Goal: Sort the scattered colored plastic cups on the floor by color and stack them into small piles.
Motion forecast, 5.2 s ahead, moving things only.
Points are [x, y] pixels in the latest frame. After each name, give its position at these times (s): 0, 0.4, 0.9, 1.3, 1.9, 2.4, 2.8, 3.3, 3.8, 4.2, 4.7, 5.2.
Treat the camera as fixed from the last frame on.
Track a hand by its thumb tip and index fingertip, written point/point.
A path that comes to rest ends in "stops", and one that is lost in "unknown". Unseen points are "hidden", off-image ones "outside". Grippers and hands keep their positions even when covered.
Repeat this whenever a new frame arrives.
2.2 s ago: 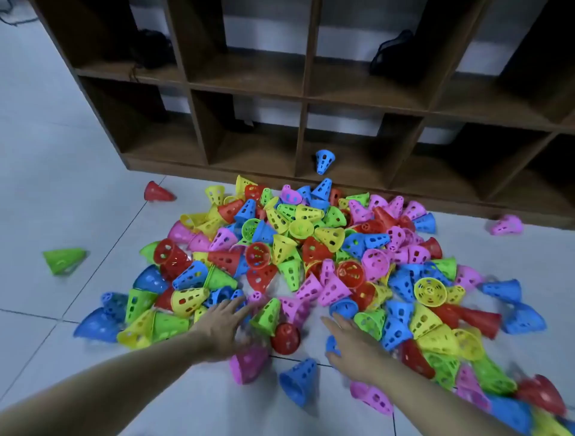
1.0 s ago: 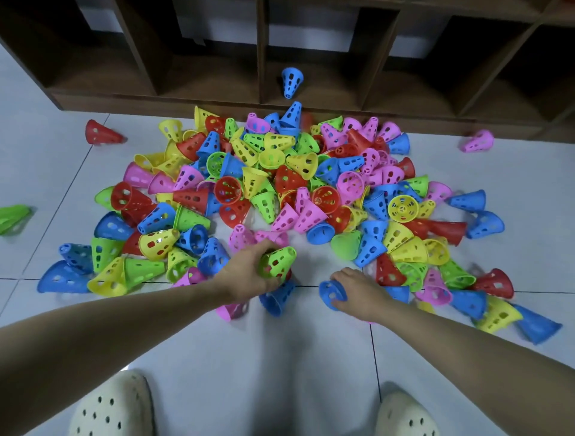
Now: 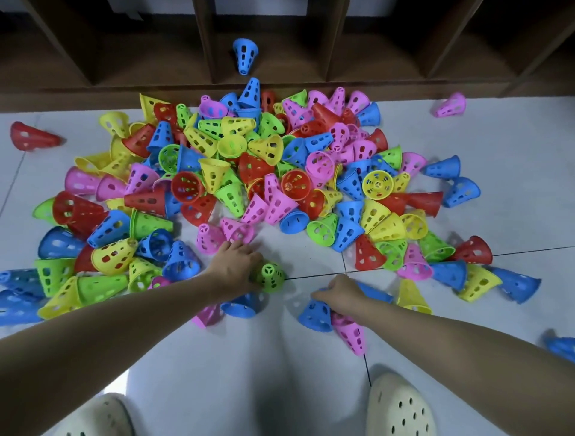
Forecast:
blue perforated cup: [316, 316] [306, 289] [295, 293] [295, 293] [295, 293] [295, 293] [295, 293] hidden hidden hidden hidden hidden
red perforated cup: [232, 267] [225, 269] [213, 278] [216, 286] [224, 298] [240, 284] [261, 271] [272, 279] [271, 278] [271, 278] [271, 278] hidden
blue perforated cup: [241, 306] [241, 306] [238, 308] [244, 309] [274, 350] [289, 333] [315, 290] [303, 291] stops
pink perforated cup: [207, 316] [207, 316] [207, 316] [207, 316] [207, 316] [207, 316] [207, 316] [207, 316] [206, 309] [216, 311] [261, 265] [265, 287]
pink perforated cup: [349, 333] [349, 333] [349, 333] [349, 333] [349, 333] [349, 333] [349, 333] [349, 333] [356, 352] [354, 346] [347, 328] [332, 314]
left hand: [263, 285]/[265, 254] [226, 273]/[232, 244] [214, 280]/[211, 262] [215, 279]/[208, 268] [223, 295]/[217, 283] [236, 282]/[228, 268] [261, 272]/[255, 253] [270, 276]/[272, 255] [217, 318]/[210, 282] [223, 314]/[218, 295] [266, 267]/[257, 248] [263, 291]/[269, 274]
right hand: [313, 296]/[330, 294] [307, 289]/[306, 276] [254, 315]/[248, 297] [245, 316]/[251, 298] [268, 347]/[273, 321] [282, 329]/[285, 317] [319, 295]/[323, 278] [321, 299]/[326, 273] [342, 344]/[366, 308] [340, 345]/[359, 316] [330, 327]/[353, 297] [317, 307]/[341, 272]

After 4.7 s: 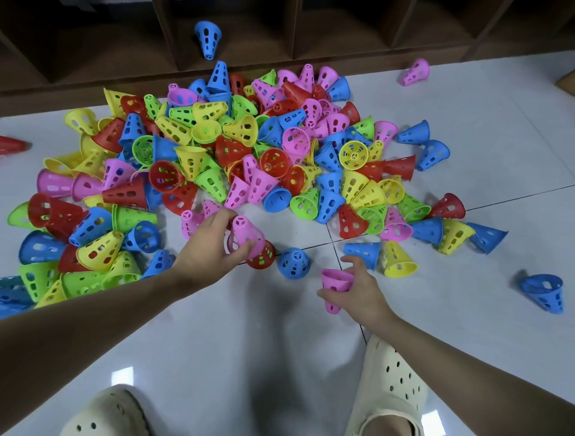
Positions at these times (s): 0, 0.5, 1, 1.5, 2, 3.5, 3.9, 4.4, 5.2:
pink perforated cup: [245, 236] [254, 262] [253, 265] [253, 265] [253, 265] hidden hidden hidden hidden
pink perforated cup: [336, 289] [319, 276] [304, 255] [290, 262] [293, 263] hidden hidden hidden hidden
pink perforated cup: [191, 224] [191, 224] [199, 235] [203, 236] [225, 244] [256, 264] [256, 264] [256, 264] hidden
pink perforated cup: [213, 210] [213, 210] [213, 210] [213, 210] [213, 210] [194, 243] [200, 246] [246, 222] [256, 263]
blue perforated cup: [362, 253] [362, 253] [362, 253] [362, 253] [353, 247] [292, 258] stops
yellow perforated cup: [397, 261] [397, 261] [397, 261] [397, 261] [397, 261] [397, 261] [397, 261] [391, 263] [384, 265]
left hand: [252, 242]/[241, 225] [253, 267]/[256, 251] [202, 234]/[207, 224] [194, 233]/[196, 217] [213, 248]/[216, 227] [194, 236]/[184, 221] [212, 242]/[187, 231] [257, 240]/[247, 215] [227, 248]/[246, 233]
right hand: [320, 292]/[340, 262] [306, 273]/[325, 239] [296, 264]/[317, 247] [297, 266]/[303, 251] [347, 261]/[353, 241] [294, 264]/[299, 243] [299, 268]/[302, 253] [353, 253]/[361, 245] [374, 278]/[391, 260]

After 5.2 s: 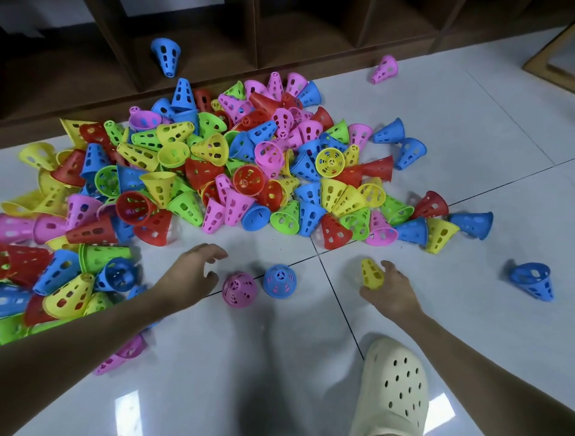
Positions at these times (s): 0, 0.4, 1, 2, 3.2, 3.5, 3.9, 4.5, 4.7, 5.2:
yellow perforated cup: [372, 273] [317, 259] [281, 278] [279, 285] [280, 288] [280, 288] [280, 288] [280, 288] [280, 288] hidden
pink perforated cup: [214, 217] [217, 217] [222, 215] [233, 285] [239, 274] stops
pink perforated cup: [237, 207] [237, 207] [237, 207] [237, 207] [237, 207] [213, 206] [221, 206] [206, 219] [200, 232] [207, 259]
blue perforated cup: [310, 218] [310, 218] [310, 218] [310, 218] [294, 236] [292, 248] [294, 252] [286, 246] [279, 253] [279, 288]
left hand: [207, 276]/[226, 258] [235, 237]/[223, 210] [242, 220]/[228, 210] [221, 284]/[221, 267] [203, 229]/[199, 201] [217, 228]/[211, 202] [226, 227]/[211, 206] [208, 234]/[195, 235] [203, 243]/[196, 242] [199, 248]/[197, 256]
right hand: [363, 288]/[379, 267] [302, 273]/[311, 245] [276, 290]/[279, 266] [275, 298]/[278, 273] [306, 241]/[296, 212] [300, 255]/[290, 229] [297, 268]/[290, 242] [274, 260]/[279, 235] [264, 263]/[272, 244] [281, 301]/[279, 273]

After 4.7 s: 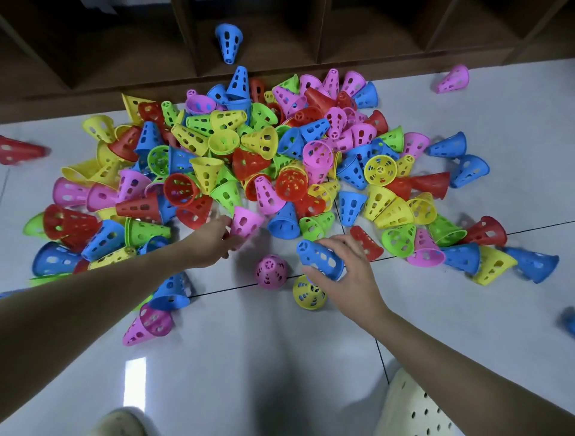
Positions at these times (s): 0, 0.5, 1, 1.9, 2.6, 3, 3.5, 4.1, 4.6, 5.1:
pink perforated cup: [244, 225] [254, 251] [268, 273] [272, 271] [272, 271] [272, 271] [272, 271] [272, 271] [272, 271] hidden
pink perforated cup: [268, 195] [268, 195] [268, 195] [273, 196] [273, 198] [272, 199] [278, 193] [288, 214] [275, 244] [271, 273]
blue perforated cup: [321, 259] [312, 293] [310, 293] [310, 293] [310, 293] hidden hidden hidden hidden hidden
red perforated cup: [366, 243] [366, 243] [366, 243] [367, 246] [335, 273] [313, 292] stops
green perforated cup: [316, 226] [316, 226] [316, 226] [316, 226] [316, 226] [316, 226] [316, 226] [316, 226] [316, 226] [325, 234]
left hand: [243, 236]/[236, 233] [243, 241]/[239, 249] [273, 268]/[264, 258] [274, 184]/[263, 183] [271, 201]/[263, 191] [272, 193]/[259, 205] [289, 200]/[271, 203] [292, 223]/[284, 212] [282, 259]/[272, 240] [278, 227]/[269, 242]
right hand: [305, 267]/[314, 249] [313, 307]/[314, 278] [348, 273]/[343, 262] [354, 260]/[369, 251] [325, 285]/[340, 271] [326, 300]/[326, 287] [341, 294]/[339, 289] [347, 290]/[341, 289] [348, 282]/[344, 283] [331, 231]/[330, 216]

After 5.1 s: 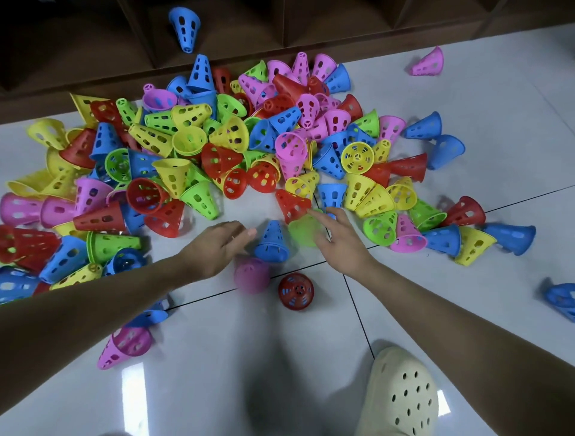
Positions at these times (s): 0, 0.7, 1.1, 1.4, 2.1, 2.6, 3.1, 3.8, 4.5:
green perforated cup: [305, 230] [317, 257] [310, 264] [293, 300] stops
blue perforated cup: [271, 243] [258, 233] [235, 223] [224, 226] [219, 248] [252, 278] [253, 277] hidden hidden
blue perforated cup: [332, 197] [332, 197] [332, 197] [332, 197] [332, 197] [332, 197] [332, 197] [328, 184] [321, 195]
blue perforated cup: hidden hidden hidden hidden hidden [175, 284] [190, 287] [242, 271] [251, 280]
left hand: [253, 229]/[246, 245] [267, 239]/[250, 234] [245, 229]/[231, 224] [237, 228]/[221, 232] [230, 257]/[210, 238] [240, 286]/[242, 265] [195, 297]/[185, 272] [250, 281]/[238, 258] [249, 291]/[246, 257]
right hand: [310, 227]/[308, 211] [307, 256]/[322, 251] [302, 270]/[311, 254] [291, 315]/[286, 289] [292, 314]/[287, 287] [287, 322]/[289, 283] [330, 226]/[343, 204] [323, 199]/[342, 176] [337, 201]/[340, 191]

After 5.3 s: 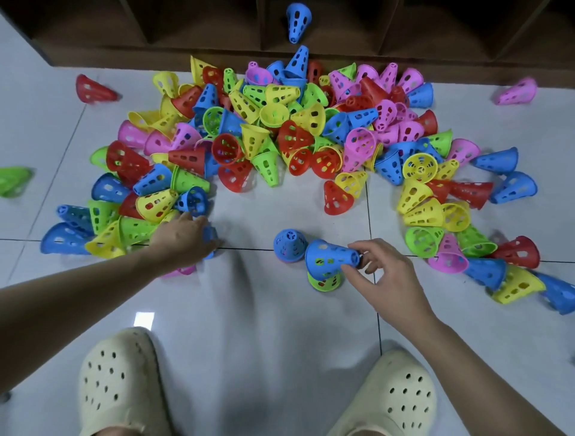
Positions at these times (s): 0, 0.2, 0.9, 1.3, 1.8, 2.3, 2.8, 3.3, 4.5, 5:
blue perforated cup: [330, 259] [326, 262] [321, 278] stops
blue perforated cup: [208, 239] [210, 246] [228, 265] [248, 236] [291, 235] [289, 245] [289, 245] [289, 245] hidden hidden
pink perforated cup: [183, 270] [183, 270] [183, 270] [183, 270] [183, 270] [179, 266] [175, 262] [213, 243] [291, 242] [288, 242]
red perforated cup: [337, 199] [337, 199] [337, 199] [337, 199] [337, 199] [337, 199] [337, 199] [337, 199] [351, 235] [339, 260]
left hand: [222, 238]/[205, 224] [218, 256]/[207, 228] [241, 258]/[234, 247] [257, 228]/[248, 217] [294, 234]/[294, 217] [257, 233]/[260, 214] [179, 283]/[175, 244] [232, 255]/[225, 216] [288, 252]/[293, 229] [283, 251]/[284, 236]
right hand: [345, 268]/[348, 252] [343, 275]/[342, 260] [325, 284]/[326, 271] [331, 288]/[330, 267] [336, 285]/[340, 270] [338, 267]/[342, 259] [317, 237]/[318, 235] [342, 204]/[351, 190] [338, 235]/[347, 225] [332, 265]/[341, 243]

